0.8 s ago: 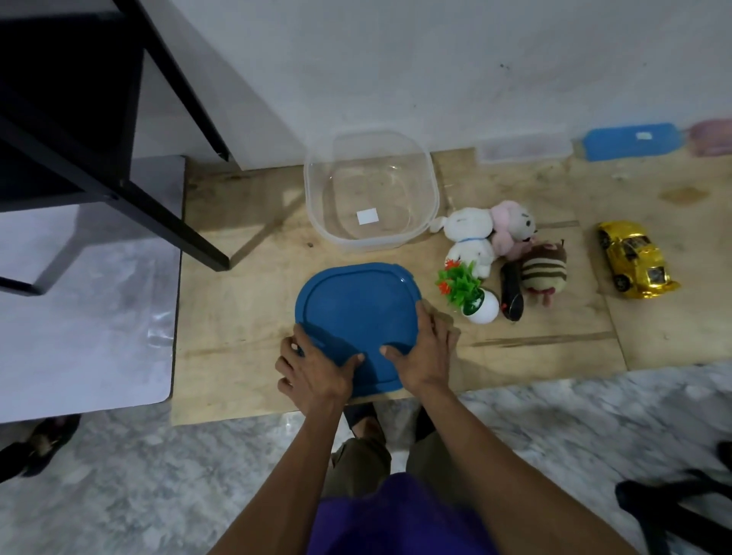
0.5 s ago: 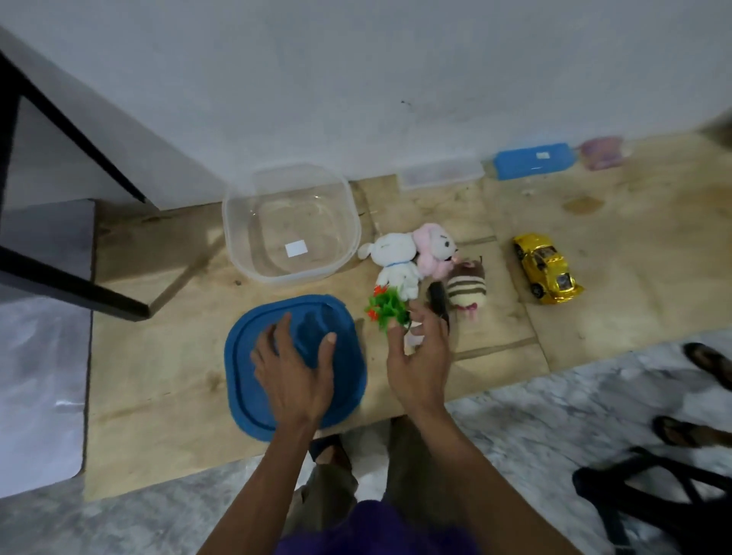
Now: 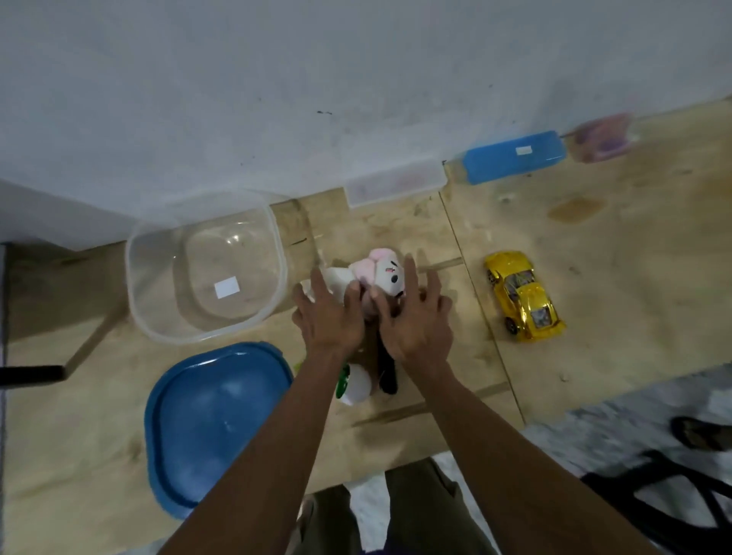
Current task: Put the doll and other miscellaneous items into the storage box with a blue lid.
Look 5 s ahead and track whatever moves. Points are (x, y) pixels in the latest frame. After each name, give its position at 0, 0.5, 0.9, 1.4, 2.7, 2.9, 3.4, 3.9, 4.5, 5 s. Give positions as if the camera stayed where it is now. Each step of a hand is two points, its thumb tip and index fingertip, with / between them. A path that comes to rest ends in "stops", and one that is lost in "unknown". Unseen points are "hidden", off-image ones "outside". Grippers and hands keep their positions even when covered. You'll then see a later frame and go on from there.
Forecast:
white plush toy: (333, 286) (330, 282) (331, 282) (304, 265) (187, 264) stops
pink plush doll: (382, 275) (368, 256) (364, 252) (350, 220) (223, 228) stops
brown striped plush toy: (406, 328) (400, 319) (396, 312) (367, 287) (252, 278) stops
small artificial plant in white pot: (349, 381) (349, 381) (349, 381) (349, 381) (349, 381) (349, 381) (345, 350) (323, 337) (165, 272) (205, 285)
black oblong object: (387, 364) (387, 364) (387, 364) (387, 364) (387, 364) (387, 364) (424, 350) (412, 331) (222, 247) (213, 269)
left hand: (351, 279)/(314, 265) (344, 262)/(335, 258) (335, 253)/(343, 261) (277, 236)/(273, 224) (157, 290)/(159, 274) (267, 350)/(239, 341) (364, 339)/(330, 325) (337, 332)/(306, 312) (159, 266)/(129, 255) (133, 257)/(161, 253)
right hand: (378, 291)/(413, 258) (363, 257)/(381, 241) (358, 252)/(370, 235) (341, 220)/(353, 201) (356, 272)/(379, 253) (372, 325)/(402, 301) (407, 341)/(425, 318) (397, 323)/(420, 293) (204, 239)/(225, 210) (220, 222)/(234, 204)

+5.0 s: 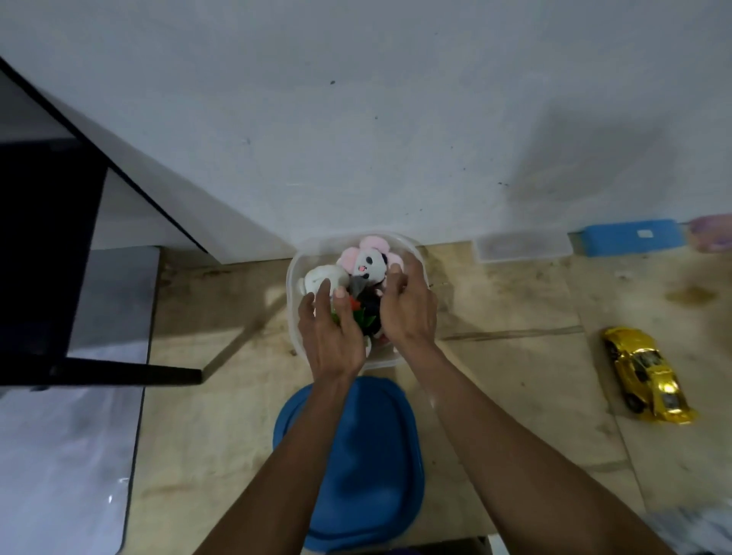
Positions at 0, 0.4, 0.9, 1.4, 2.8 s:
blue plastic lid: (352, 462) (352, 462) (345, 468) (356, 485) (357, 296)
small artificial plant in white pot: (361, 318) (349, 333) (349, 333) (349, 333) hidden
left hand: (334, 289)/(329, 282) (303, 374)/(286, 354) (294, 480)/(268, 466) (321, 502)/(263, 463) (339, 305)/(286, 286)
right hand: (399, 266)/(404, 250) (432, 353)/(445, 325) (403, 462)/(415, 426) (410, 478)/(441, 442) (392, 290)/(429, 266)

